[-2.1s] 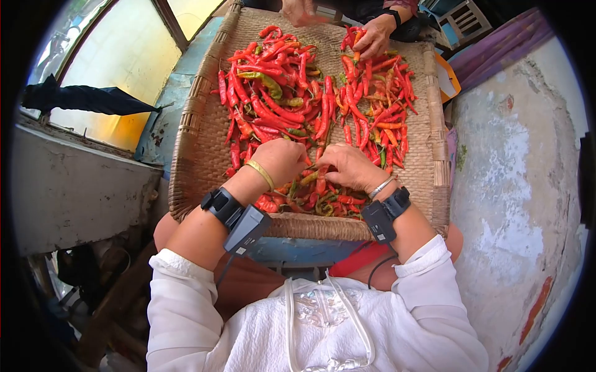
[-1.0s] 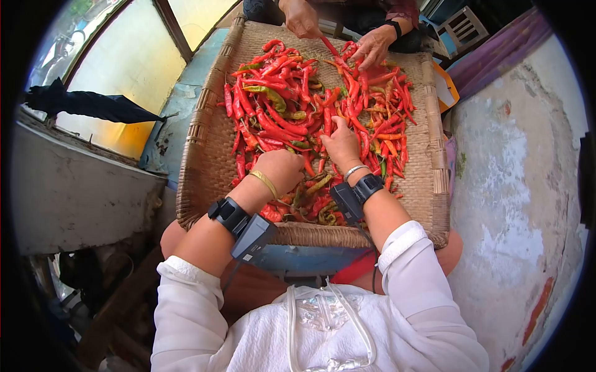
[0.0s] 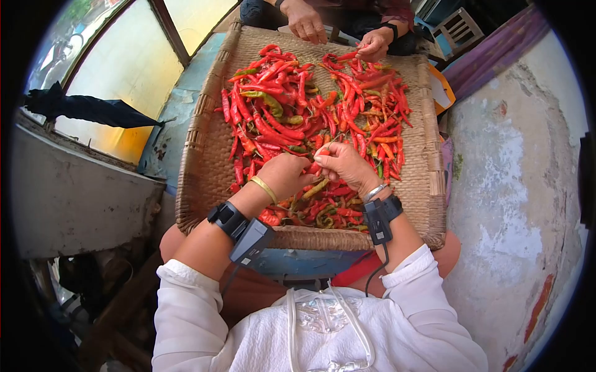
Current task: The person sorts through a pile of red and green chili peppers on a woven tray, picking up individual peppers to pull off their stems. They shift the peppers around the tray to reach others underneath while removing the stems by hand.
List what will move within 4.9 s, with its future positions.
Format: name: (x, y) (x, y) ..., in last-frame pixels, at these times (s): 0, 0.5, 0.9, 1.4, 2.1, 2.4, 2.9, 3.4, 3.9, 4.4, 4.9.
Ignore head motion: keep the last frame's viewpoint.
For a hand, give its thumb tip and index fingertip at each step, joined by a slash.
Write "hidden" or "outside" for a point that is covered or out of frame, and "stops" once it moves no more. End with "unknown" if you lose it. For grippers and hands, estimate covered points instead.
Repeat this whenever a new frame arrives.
long red chili pepper: (283, 129) (283, 129) (279, 133) (298, 144) (344, 104) (344, 104) (344, 104) hidden hidden hidden hidden
red chili pepper: hidden hidden hidden hidden (296, 155) (294, 149) (304, 164) (346, 105) (344, 106) hidden hidden
curved red chili pepper: hidden hidden hidden hidden hidden hidden hidden (304, 160) (318, 143) (346, 108) (346, 108)
left hand: (313, 176)/(304, 172) (268, 140)/(262, 123) (264, 148)/(262, 120) (279, 156)/(279, 140) (285, 152)/(288, 134) (277, 158)/(278, 142) (295, 170)/(295, 157) (286, 166)/(287, 157) (275, 141)/(273, 127) (288, 165)/(291, 155) (277, 138)/(268, 132)
right hand: (318, 157)/(318, 158) (319, 139)/(316, 134) (287, 148)/(291, 133) (313, 158)/(314, 153) (342, 134)/(347, 124) (309, 158)/(309, 146) (308, 162)/(303, 159) (344, 129)/(348, 118) (337, 144)/(333, 147) (312, 157)/(312, 153) (325, 160)/(328, 163)

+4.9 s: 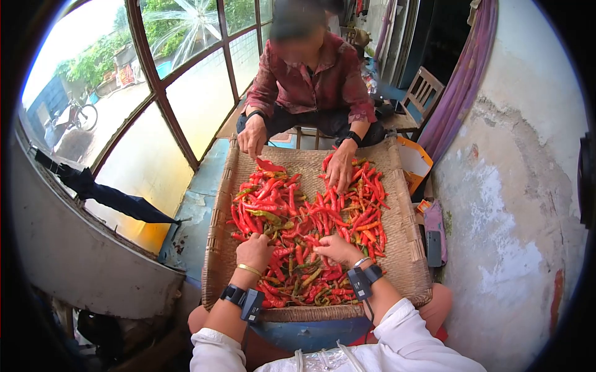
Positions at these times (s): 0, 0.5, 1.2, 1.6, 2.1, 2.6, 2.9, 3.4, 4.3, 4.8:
curved red chili pepper: hidden hidden (294, 257) (328, 212) (338, 212) stops
red chili pepper: hidden hidden hidden hidden hidden hidden (292, 257) (294, 250) (296, 247) (315, 226)
left hand: (275, 242)/(268, 238) (280, 261)/(269, 258) (289, 249)/(285, 237) (285, 252)/(279, 242) (282, 264)/(280, 247) (279, 267)/(279, 263) (286, 258)/(284, 253) (290, 249)/(290, 247) (292, 250)/(290, 245) (281, 247)/(277, 241)
right hand: (314, 254)/(317, 255) (292, 272)/(290, 262) (289, 265)/(288, 268) (323, 229)/(316, 228) (298, 265)/(298, 258) (309, 284)/(306, 277) (304, 272)/(301, 263) (298, 259)/(300, 253) (294, 252)/(291, 247) (330, 221)/(325, 222)

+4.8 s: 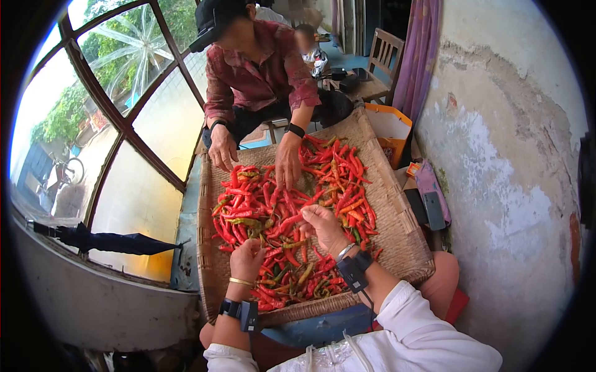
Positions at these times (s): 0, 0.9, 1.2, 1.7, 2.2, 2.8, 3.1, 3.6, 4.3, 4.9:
plump red chili pepper: hidden (276, 252) (274, 253) (285, 239) (292, 247) hidden hidden hidden hidden hidden
large green chili pepper: (249, 222) (249, 222) (249, 222) (249, 222) (249, 222) (249, 222) (249, 222) (249, 222) (250, 223) (262, 237)
left hand: (263, 250)/(259, 245) (254, 257)/(251, 250) (255, 257)/(249, 253) (281, 265)/(276, 261) (278, 260)/(274, 256) (264, 258)/(258, 251) (274, 266)/(269, 260) (270, 250)/(271, 245) (246, 228)/(241, 202) (250, 229)/(257, 218)
right hand: (302, 214)/(299, 215) (285, 254)/(285, 250) (285, 257)/(285, 251) (280, 250)/(278, 251) (293, 230)/(294, 234) (288, 266)/(286, 257) (285, 272)/(284, 263) (278, 259)/(275, 261) (289, 245)/(287, 240) (290, 247)/(288, 245)

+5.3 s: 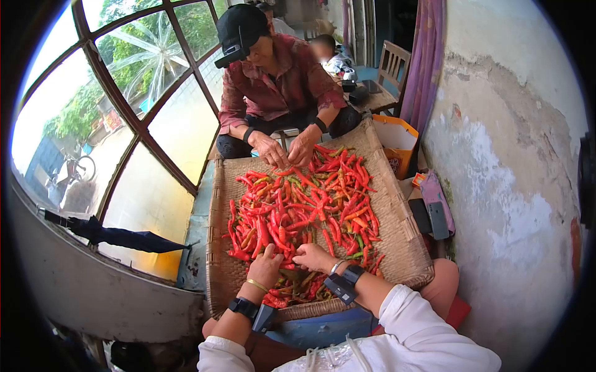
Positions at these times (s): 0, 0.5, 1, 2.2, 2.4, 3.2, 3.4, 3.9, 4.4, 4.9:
plump red chili pepper: (288, 265) (283, 261) (288, 253) hidden hidden hidden hidden hidden hidden hidden
red chili pepper: hidden hidden hidden (286, 257) (286, 253) (290, 244) (311, 196) hidden hidden hidden
slender red chili pepper: hidden hidden hidden hidden hidden hidden hidden (288, 248) (289, 256) (300, 234)
left hand: (276, 271)/(280, 258) (280, 279)/(274, 259) (288, 261)/(288, 261) (286, 269)/(283, 257) (284, 260)/(282, 249) (284, 256)/(279, 247) (283, 261)/(276, 253) (284, 268)/(278, 259) (276, 252)/(278, 247) (280, 256)/(281, 253)
right hand: (293, 258)/(296, 258) (291, 251)/(290, 249) (302, 229)/(298, 224) (288, 253)/(293, 250) (289, 257)/(293, 254) (299, 233)/(299, 236) (329, 204)/(325, 201) (294, 275)/(295, 267) (298, 280)/(300, 273) (300, 229)/(297, 232)

